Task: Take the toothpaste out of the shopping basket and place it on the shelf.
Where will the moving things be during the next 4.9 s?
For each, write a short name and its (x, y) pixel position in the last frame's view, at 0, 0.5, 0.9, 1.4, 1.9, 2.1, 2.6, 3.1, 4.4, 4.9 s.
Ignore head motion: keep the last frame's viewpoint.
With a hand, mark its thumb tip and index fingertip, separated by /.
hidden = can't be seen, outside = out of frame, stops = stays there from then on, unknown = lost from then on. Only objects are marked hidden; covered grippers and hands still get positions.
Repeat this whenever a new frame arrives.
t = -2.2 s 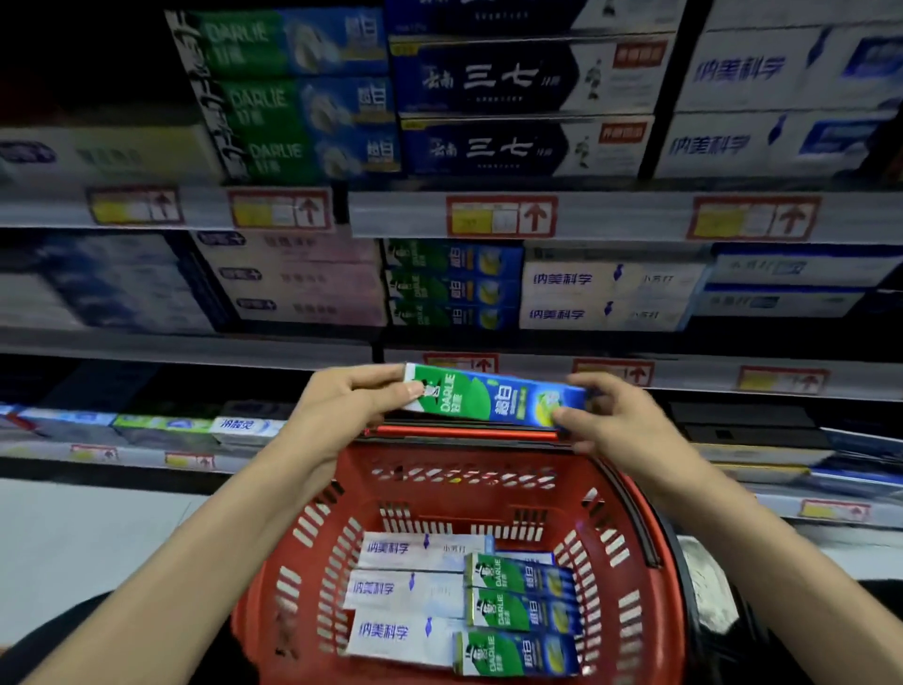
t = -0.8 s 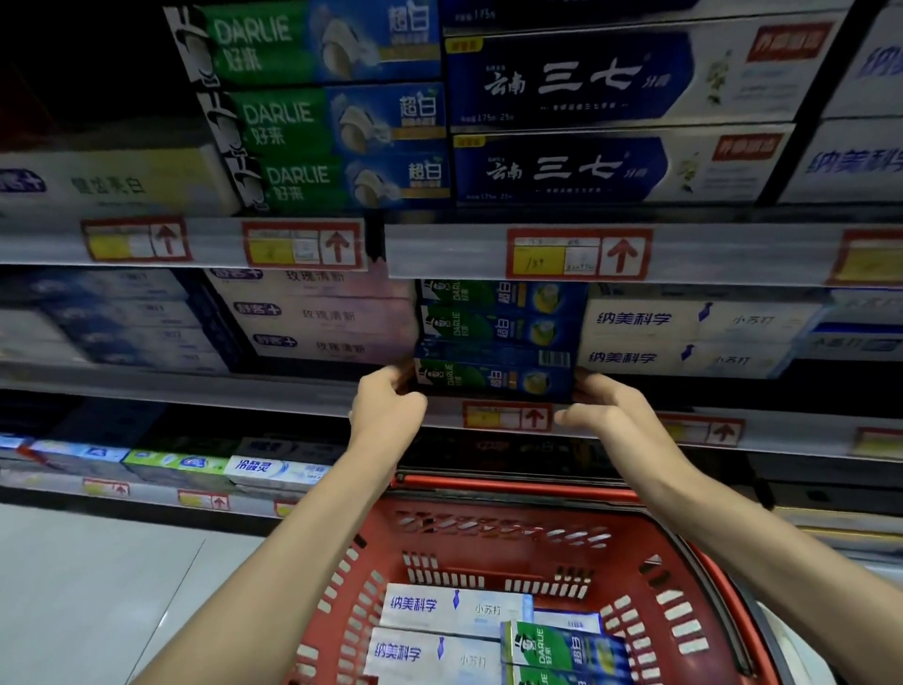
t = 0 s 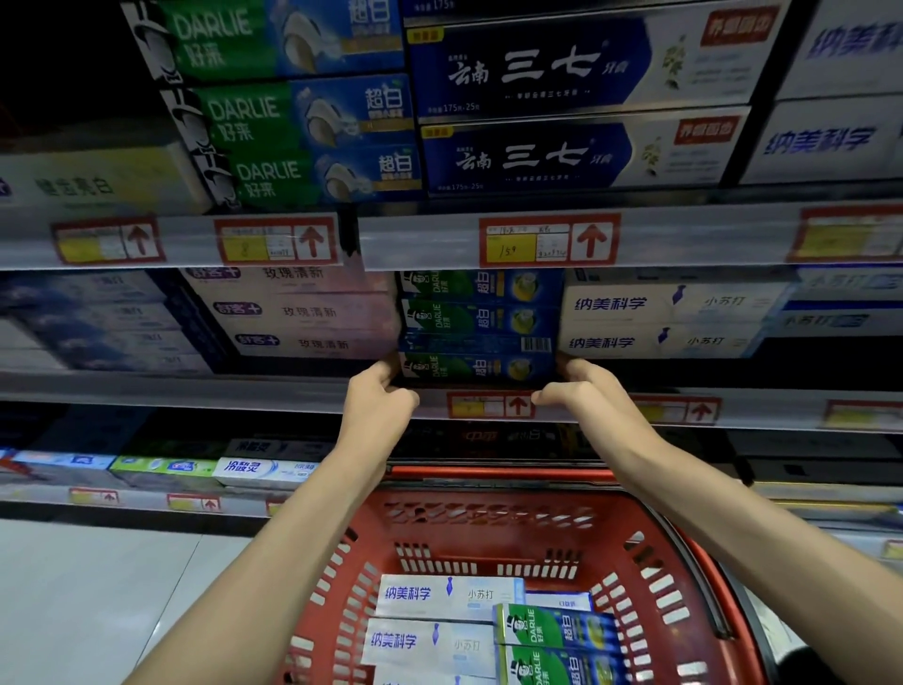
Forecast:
green and blue Darlie toothpaste box: (557, 628) (557, 628) (557, 628) (557, 628) (557, 628) (557, 628) (557, 624) (525, 506) (487, 407) (477, 331)
left hand: (408, 395)/(406, 352) (398, 371)/(406, 350) (406, 400)/(444, 393) (414, 446)/(454, 433) (502, 592)/(512, 598) (520, 611)/(499, 612) (518, 616)/(496, 604) (436, 494)/(430, 463) (400, 417)/(390, 390) (394, 365)/(379, 321)
right hand: (537, 396)/(552, 360) (592, 392)/(591, 351) (643, 402)/(597, 376) (675, 451)/(629, 404) (660, 445)/(623, 422) (677, 425)/(642, 413) (674, 411)/(641, 399) (656, 434)/(633, 417) (583, 433)/(582, 396) (563, 373)/(573, 303)

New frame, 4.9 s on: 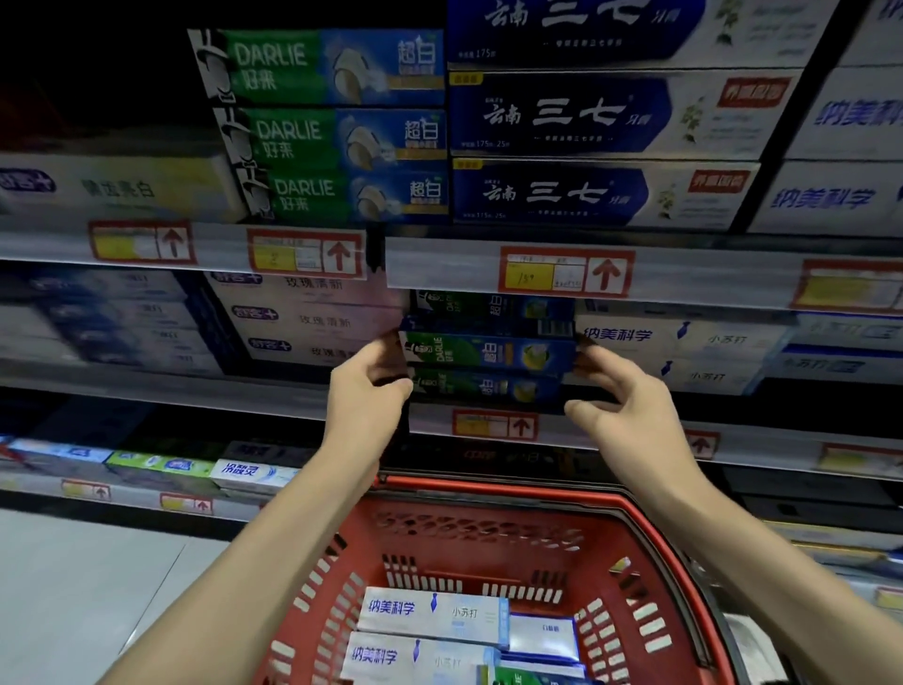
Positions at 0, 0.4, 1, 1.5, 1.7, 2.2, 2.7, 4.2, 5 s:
green and blue Darlie toothpaste box: (536, 678) (536, 678) (536, 678) (536, 678) (536, 678) (536, 678) outside (505, 405) (491, 419)
left hand: (405, 379)/(393, 335) (399, 401)/(396, 343) (400, 393)/(403, 353) (439, 415)/(460, 397) (458, 427)/(482, 414) (531, 538)/(554, 539) outside/(488, 652) (400, 416)/(400, 397) (383, 416)/(401, 400)
right hand: (570, 398)/(583, 331) (549, 421)/(572, 355) (554, 418)/(579, 356) (587, 440)/(572, 399) (597, 447)/(577, 411) (591, 463)/(567, 440) (578, 462)/(553, 456) (596, 397)/(595, 392) (598, 408)/(582, 401)

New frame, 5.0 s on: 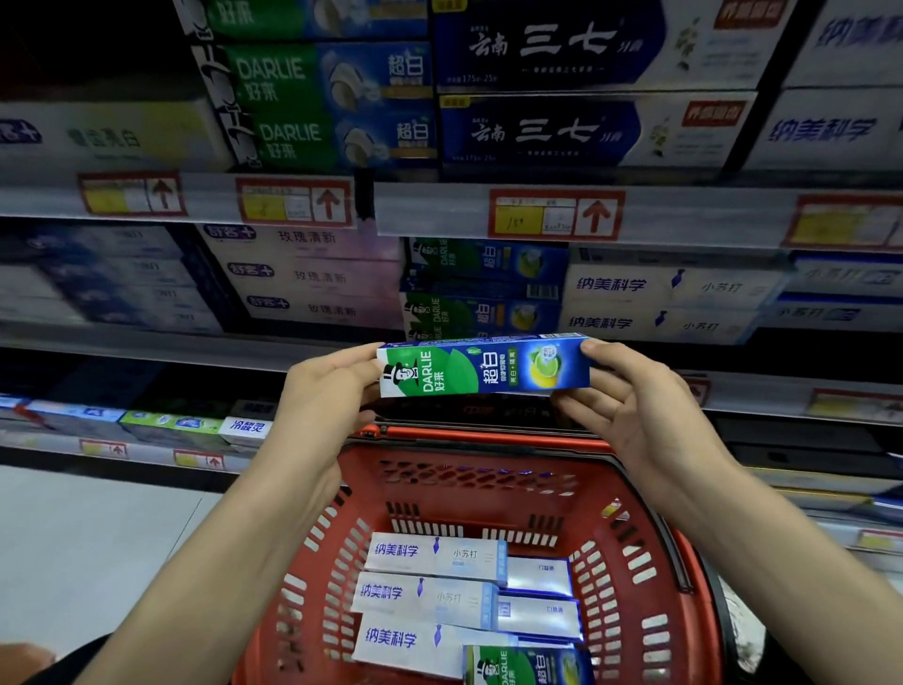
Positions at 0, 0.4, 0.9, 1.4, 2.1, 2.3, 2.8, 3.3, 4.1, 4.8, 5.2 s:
green and blue Darlie toothpaste box: (484, 367) (478, 354) (484, 286) stops
green and blue Darlie toothpaste box: (528, 665) (528, 665) (528, 665) (528, 665) (528, 665) (528, 665) (528, 665) (528, 665) (523, 660) (515, 483) (487, 395)
left hand: (377, 363)/(395, 348) (370, 349)/(380, 334) (383, 297)/(384, 266) (388, 328)/(388, 264) (381, 326)/(381, 289) (376, 328)/(394, 311) (390, 336)/(420, 327) (479, 426)/(505, 433) (494, 663)/(475, 662) (505, 483)/(487, 457) (416, 366)/(418, 357)
right hand: (586, 350)/(572, 346) (579, 339)/(566, 327) (566, 333)/(584, 269) (539, 337)/(559, 274) (556, 341)/(589, 275) (587, 357)/(584, 304) (610, 372)/(583, 328) (612, 375)/(579, 340) (691, 365)/(656, 333) (624, 386)/(603, 382) (605, 388)/(591, 379)

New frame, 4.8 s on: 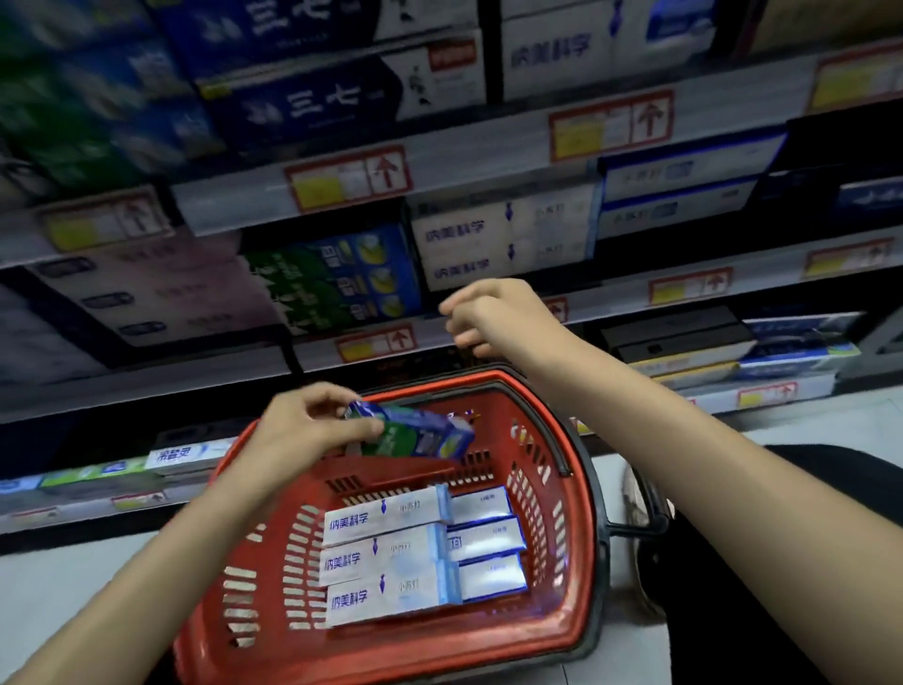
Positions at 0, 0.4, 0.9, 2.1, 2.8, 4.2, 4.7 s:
green and blue Darlie toothpaste box: (409, 432) (337, 358) (340, 351) (305, 245) (305, 228) stops
red plastic shopping basket: (399, 537) (399, 537) (399, 537) (399, 537) (399, 537) (387, 528) (492, 535)
left hand: (382, 433)/(367, 415) (245, 348)/(260, 341) (246, 345)/(250, 349) (233, 298)/(201, 245) (245, 306)/(226, 247) (295, 508)/(306, 495) (363, 597)/(345, 583)
right hand: (458, 320)/(442, 322) (446, 326)/(436, 322) (438, 326)/(435, 326) (391, 275)/(399, 206) (378, 290)/(401, 214) (510, 505)/(497, 493) (675, 578)/(689, 562)

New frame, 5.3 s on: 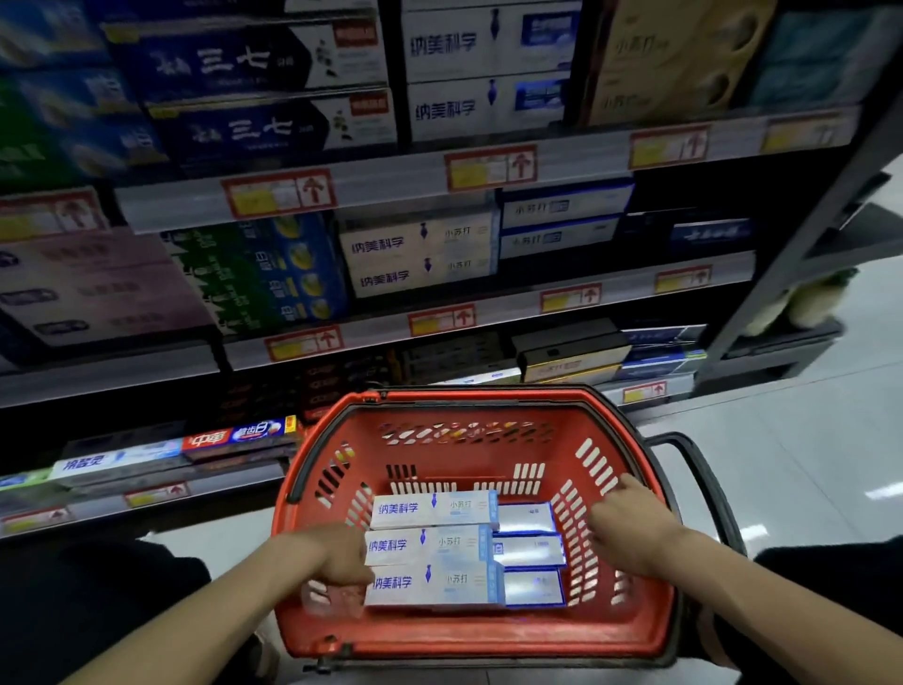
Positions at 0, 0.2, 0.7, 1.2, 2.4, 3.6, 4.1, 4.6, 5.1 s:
white and light blue toothpaste box: (433, 508) (433, 508) (425, 499) (425, 484) (461, 326) (428, 274) (430, 277) stops
red plastic shopping basket: (477, 525) (439, 489) stops
left hand: (370, 578)/(352, 577) (398, 522)/(386, 530) (389, 454)/(384, 467) (383, 423)/(369, 442) (353, 331)/(374, 342) (361, 304)/(335, 280) (372, 314)/(344, 290) stops
right hand: (599, 547)/(614, 541) (526, 523)/(529, 513) (460, 493)/(483, 505) (441, 474)/(474, 476) (552, 313)/(548, 315) (492, 279)/(504, 249) (491, 286)/(495, 265) stops

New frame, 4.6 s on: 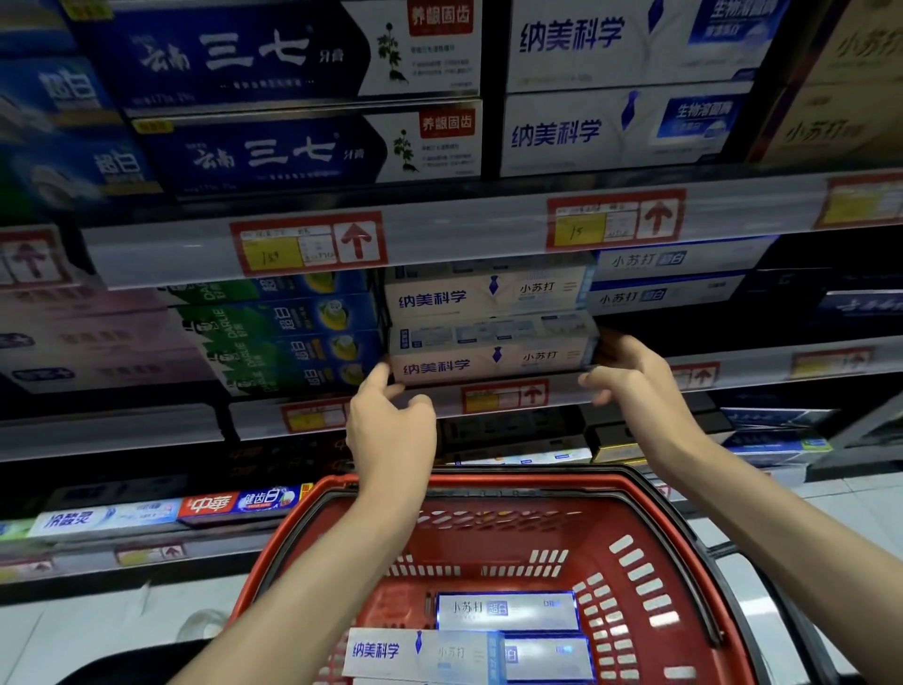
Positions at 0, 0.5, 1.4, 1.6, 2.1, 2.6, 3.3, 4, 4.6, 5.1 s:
white and light blue toothpaste box: (423, 654) (423, 654) (423, 654) (423, 654) (423, 654) (439, 655) (443, 647) (528, 521) (529, 425) (520, 409)
left hand: (416, 396)/(381, 355) (416, 395)/(384, 358) (361, 418)/(398, 401) (372, 437)/(412, 422) (457, 591)/(470, 593) (428, 663)/(439, 621) (440, 663)/(447, 617) (449, 490)/(447, 453) (359, 424)/(373, 414) (383, 401)/(381, 378)
right hand: (579, 378)/(577, 342) (582, 378)/(580, 340) (584, 455)/(554, 417) (589, 469)/(559, 429) (591, 507)/(566, 493) (652, 514)/(627, 507) (593, 518)/(587, 518) (593, 480)/(585, 448) (631, 388)/(607, 376) (604, 381)/(605, 379)

